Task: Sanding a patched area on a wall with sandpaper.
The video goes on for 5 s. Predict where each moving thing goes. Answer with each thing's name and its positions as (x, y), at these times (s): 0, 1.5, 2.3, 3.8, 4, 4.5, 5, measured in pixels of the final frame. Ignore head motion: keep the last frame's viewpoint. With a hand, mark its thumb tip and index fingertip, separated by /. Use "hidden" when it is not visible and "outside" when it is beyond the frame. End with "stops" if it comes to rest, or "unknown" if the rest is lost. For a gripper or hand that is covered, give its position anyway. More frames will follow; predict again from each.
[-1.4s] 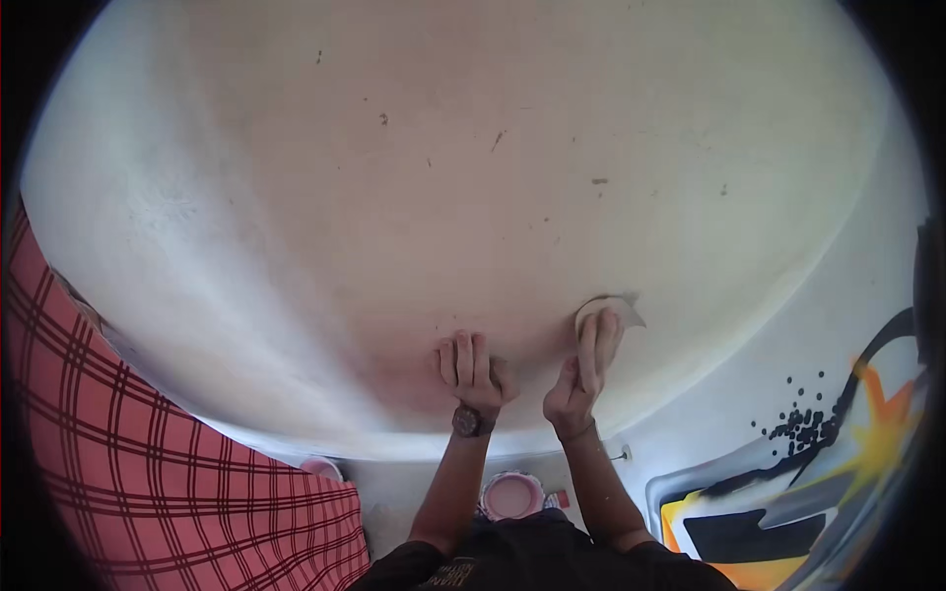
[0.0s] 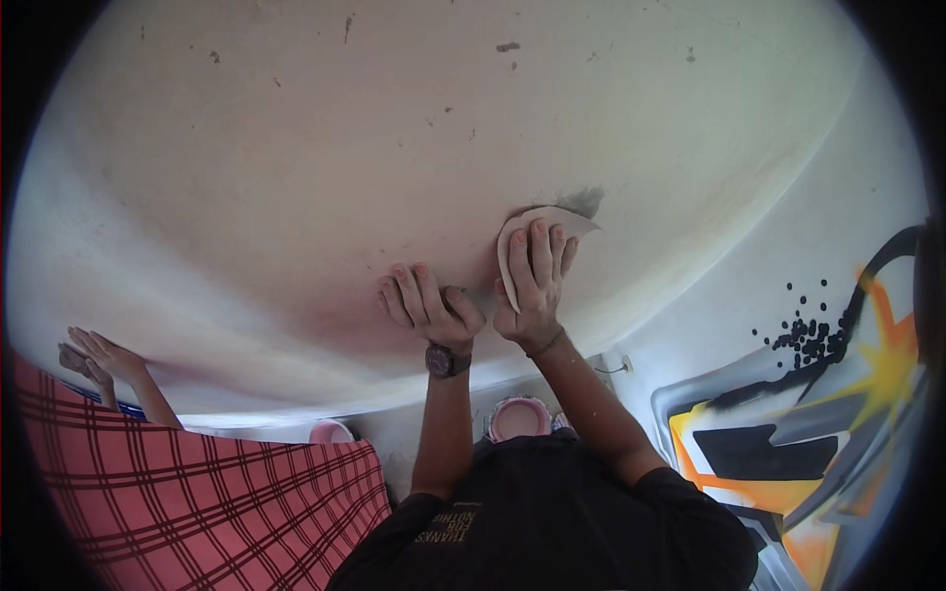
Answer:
beige sandpaper sheet: (540, 239) (557, 239) (574, 207) (542, 255) (543, 212) (541, 244) (546, 253)
right hand: (504, 278)/(517, 229) (499, 267)/(548, 217) (510, 243)/(563, 184) (497, 282)/(531, 235) (492, 247)/(535, 188) (491, 271)/(532, 222) (497, 281)/(534, 232)

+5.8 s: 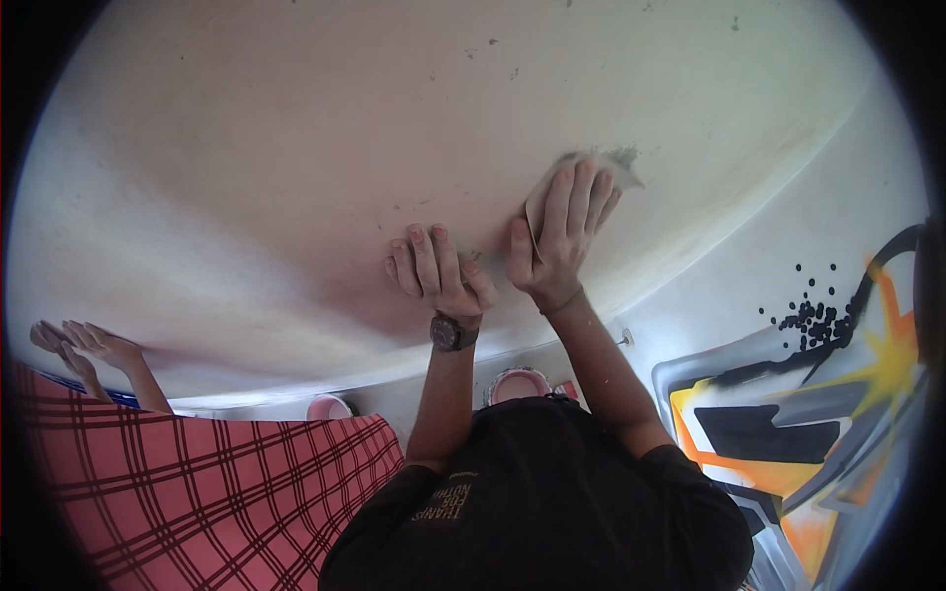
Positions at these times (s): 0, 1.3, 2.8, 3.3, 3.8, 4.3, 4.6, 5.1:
beige sandpaper sheet: (576, 188) (572, 197) (586, 187) (566, 200) (551, 195) (534, 189) (536, 193) (538, 200)
left hand: (467, 263)/(437, 222) (462, 264)/(431, 228) (471, 263)/(441, 227) (463, 266)/(431, 229) (446, 275)/(410, 233) (430, 278)/(396, 235) (430, 276)/(382, 243) (439, 274)/(391, 236)
right hand: (518, 221)/(567, 166) (514, 232)/(562, 179) (530, 228)/(570, 172) (511, 234)/(551, 179) unknown

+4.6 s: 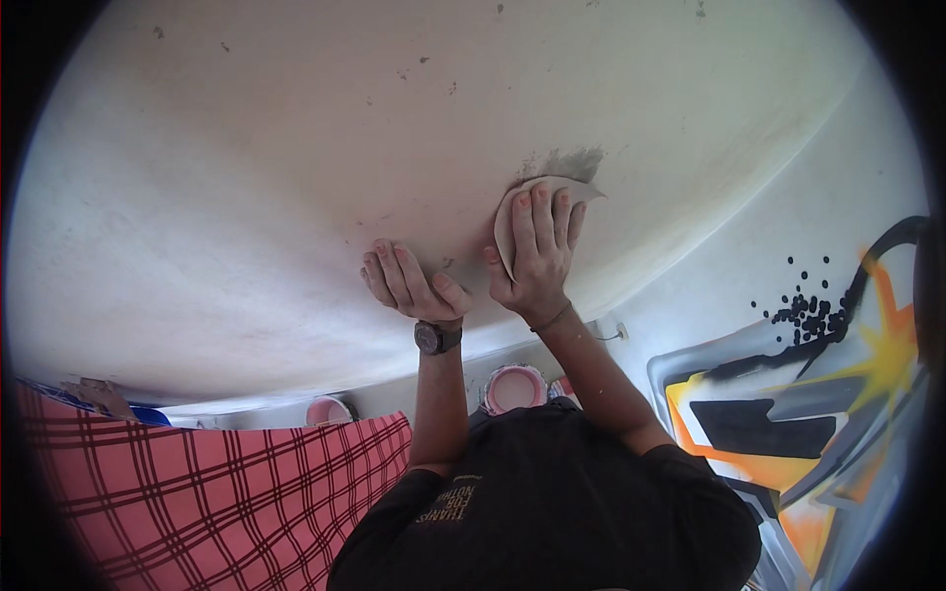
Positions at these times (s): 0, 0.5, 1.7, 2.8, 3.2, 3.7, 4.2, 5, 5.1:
beige sandpaper sheet: (543, 196) (545, 203) hidden (531, 210) (529, 199) (521, 212) (523, 201) (547, 208) (547, 198)
left hand: (440, 277)/(393, 245) (449, 275)/(401, 239) (457, 267)/(410, 234) (440, 273)/(391, 239) (437, 269)/(385, 238) (433, 270)/(382, 241) unknown

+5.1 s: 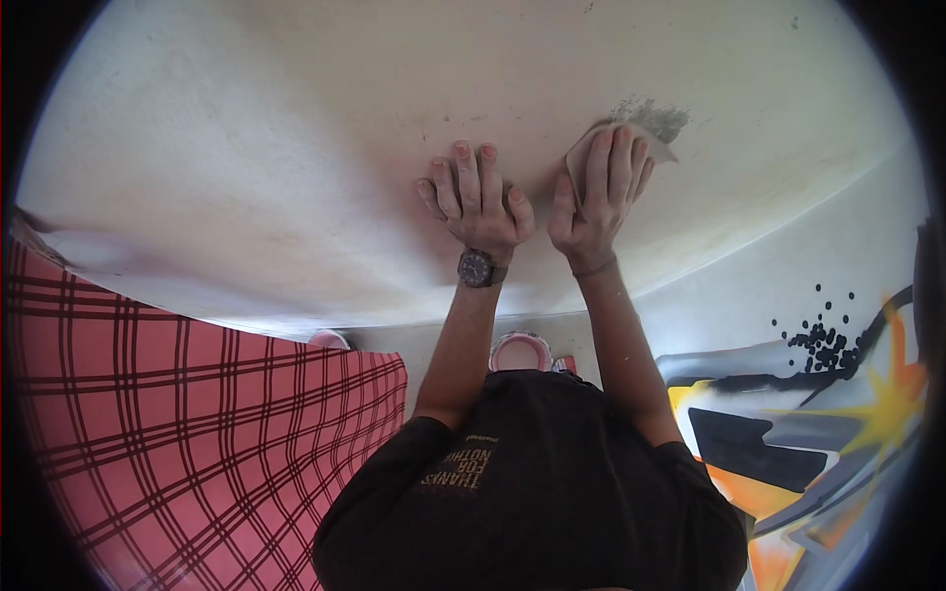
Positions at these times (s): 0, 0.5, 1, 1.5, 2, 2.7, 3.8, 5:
beige sandpaper sheet: (613, 151) (628, 143) (618, 172) (629, 155) (635, 158) (631, 152) (631, 149) (663, 148)
left hand: (514, 188)/(484, 144) (518, 196)/(490, 151) (523, 199)/(493, 153) (533, 191)/(510, 145) (534, 195)/(511, 150) (528, 195)/(498, 150) (522, 195)/(494, 149) unknown
right hand: (566, 173)/(606, 125) (575, 176)/(616, 129) (570, 198)/(606, 153) (583, 184)/(611, 141) (580, 196)/(609, 152) (585, 188)/(611, 142) (588, 181)/(613, 132) (620, 177)/(647, 131)

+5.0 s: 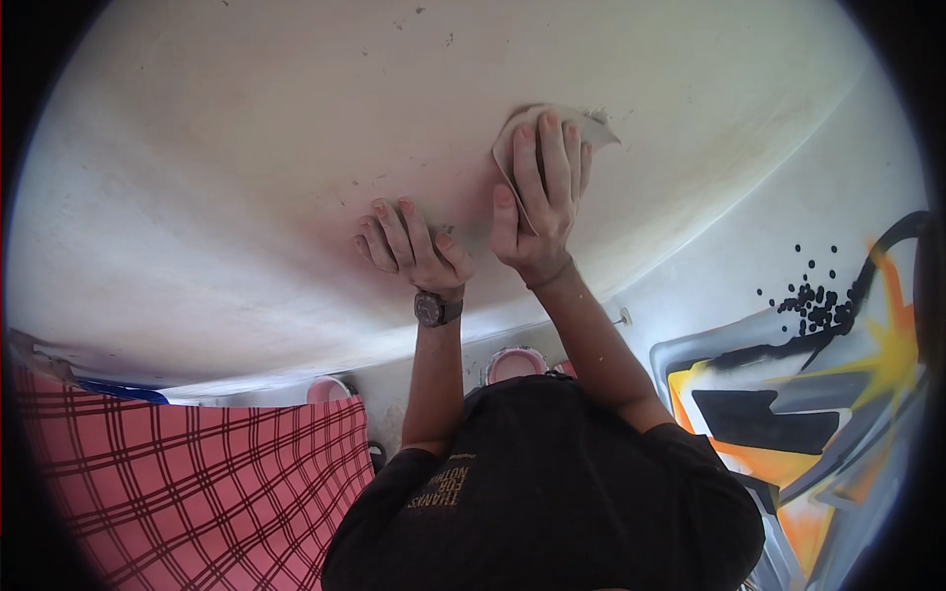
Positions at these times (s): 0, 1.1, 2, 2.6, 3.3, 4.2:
beige sandpaper sheet: (545, 145) hidden (537, 157) (538, 162) (539, 168) (538, 179)

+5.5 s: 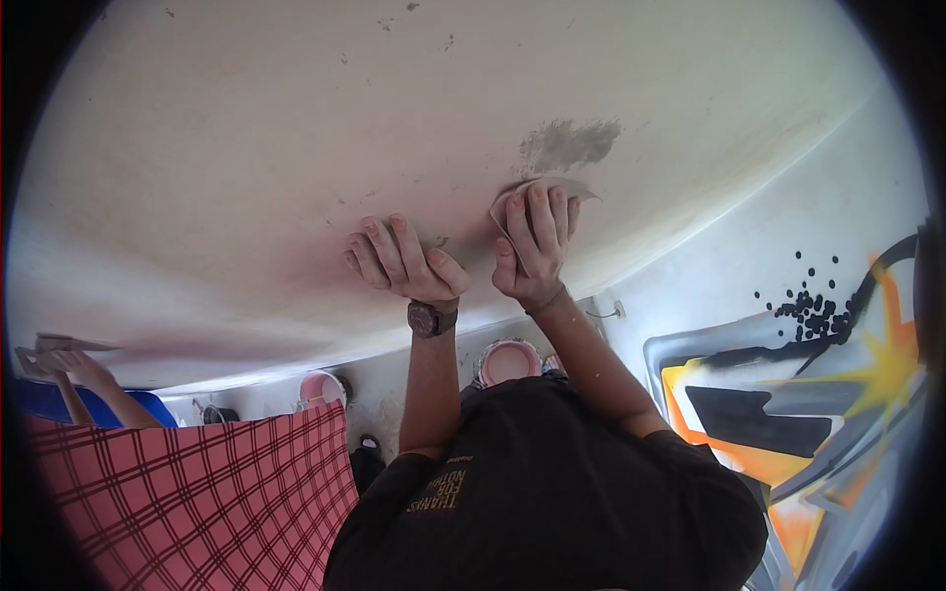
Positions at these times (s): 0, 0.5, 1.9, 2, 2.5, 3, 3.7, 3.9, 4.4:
beige sandpaper sheet: hidden (555, 194) (536, 189) (534, 188) (532, 182) (517, 167) (500, 189) (501, 177) (496, 192)
left hand: (431, 253)/(391, 212) (455, 242)/(417, 202) unknown

